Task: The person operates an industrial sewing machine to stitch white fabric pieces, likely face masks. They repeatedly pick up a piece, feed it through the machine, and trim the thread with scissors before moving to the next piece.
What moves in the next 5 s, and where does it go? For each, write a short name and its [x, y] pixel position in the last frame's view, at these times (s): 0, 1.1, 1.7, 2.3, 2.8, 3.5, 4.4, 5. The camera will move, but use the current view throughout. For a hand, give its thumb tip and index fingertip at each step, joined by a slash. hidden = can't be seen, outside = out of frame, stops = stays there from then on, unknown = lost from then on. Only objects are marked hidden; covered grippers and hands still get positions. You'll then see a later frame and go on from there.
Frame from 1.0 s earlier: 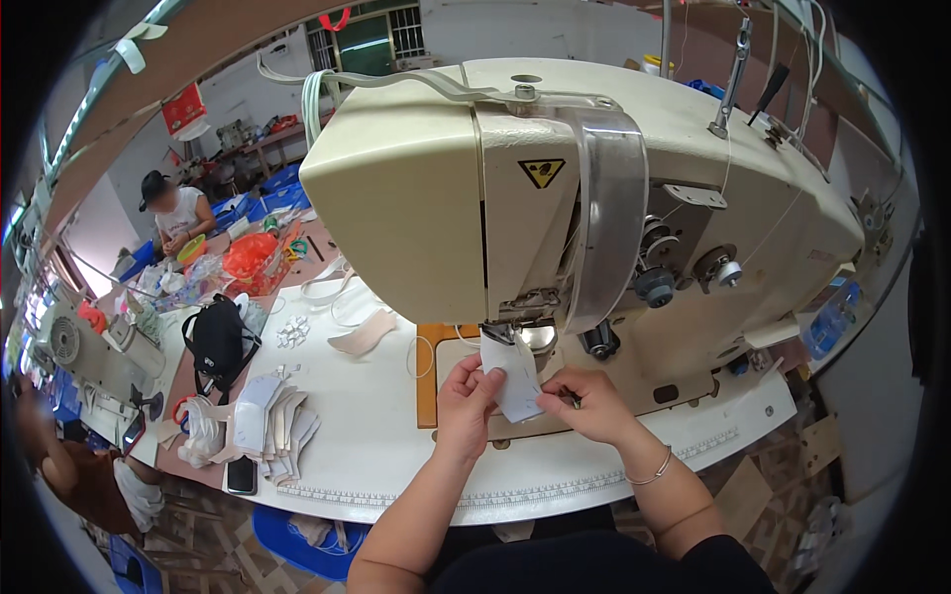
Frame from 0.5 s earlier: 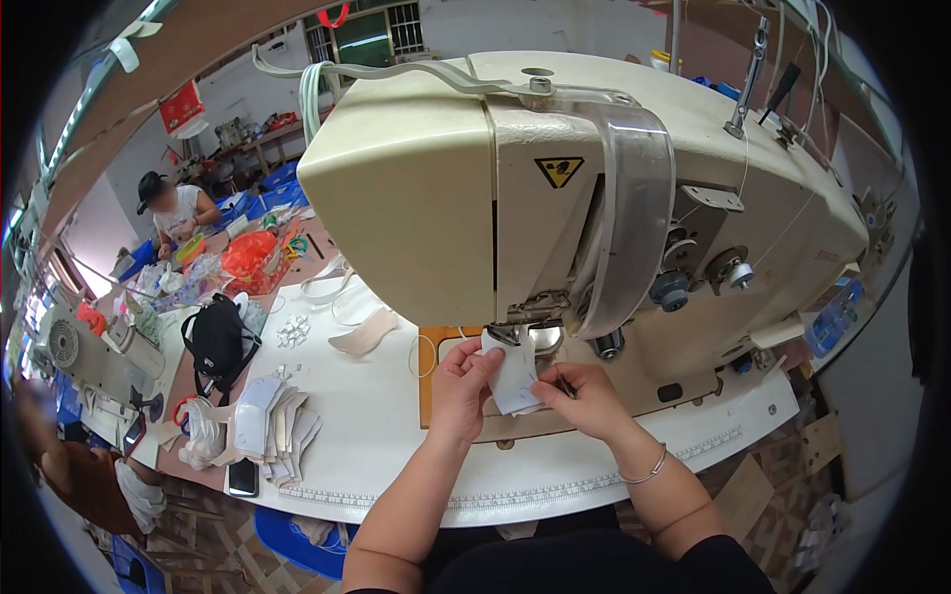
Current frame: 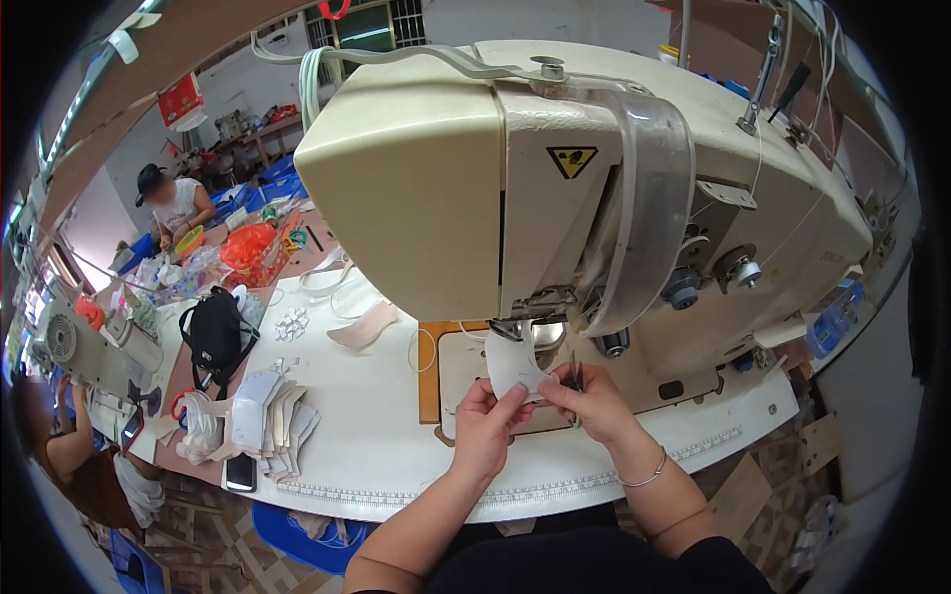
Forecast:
white fabric piece: [513, 365] [505, 350] [500, 345] [498, 345] [506, 340] [476, 339] [497, 364] [502, 363]
green-handled thread snips: [574, 380] [554, 376] [597, 356] [549, 389] [550, 390] [543, 385] hidden hidden
left hand: [516, 390]/[510, 386] [489, 340]/[487, 339] [504, 351]/[492, 333] [501, 346]/[489, 328] [483, 319]/[488, 317] [483, 348]/[479, 335] [491, 377]/[504, 350] [485, 377]/[511, 357]
right hand: [544, 385]/[549, 392] [526, 367]/[528, 377] [577, 349]/[585, 341] [538, 365]/[534, 349] [541, 366]/[536, 349] [542, 374]/[531, 348] [868, 263]/[865, 256] [864, 268]/[862, 263]

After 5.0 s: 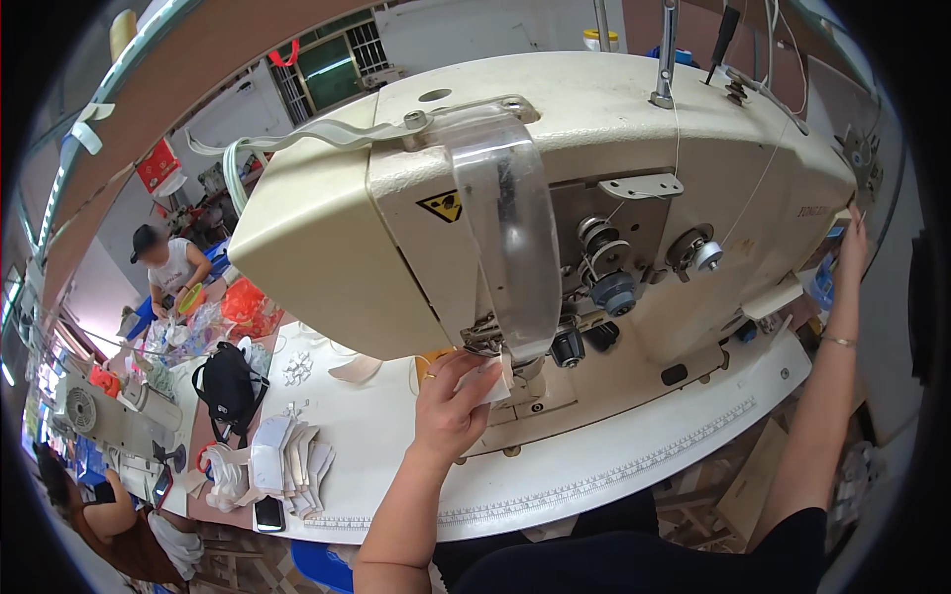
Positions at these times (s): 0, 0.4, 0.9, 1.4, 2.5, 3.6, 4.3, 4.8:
white fabric piece: [489, 380] [493, 374] [496, 365] [470, 353] hidden hidden hidden hidden
white fabric piece: hidden hidden hidden hidden [270, 409] [510, 416] [488, 389] [484, 375]
green-handled thread snips: hidden [547, 375] [558, 386] [577, 412] [562, 456] [559, 408] [551, 387] [557, 390]
left hand: [475, 396]/[495, 373] [489, 397]/[508, 390] [478, 377]/[493, 367] [475, 355]/[475, 343] [303, 411]/[264, 398] [499, 400]/[495, 393] [488, 362]/[482, 334] [491, 400]/[506, 390]
right hand: [851, 207]/[849, 203] [527, 378]/[527, 384] [530, 382]/[524, 391] [549, 406]/[547, 413] [557, 452]/[554, 443] [529, 420]/[532, 412] [517, 379]/[518, 384] [523, 383]/[523, 390]

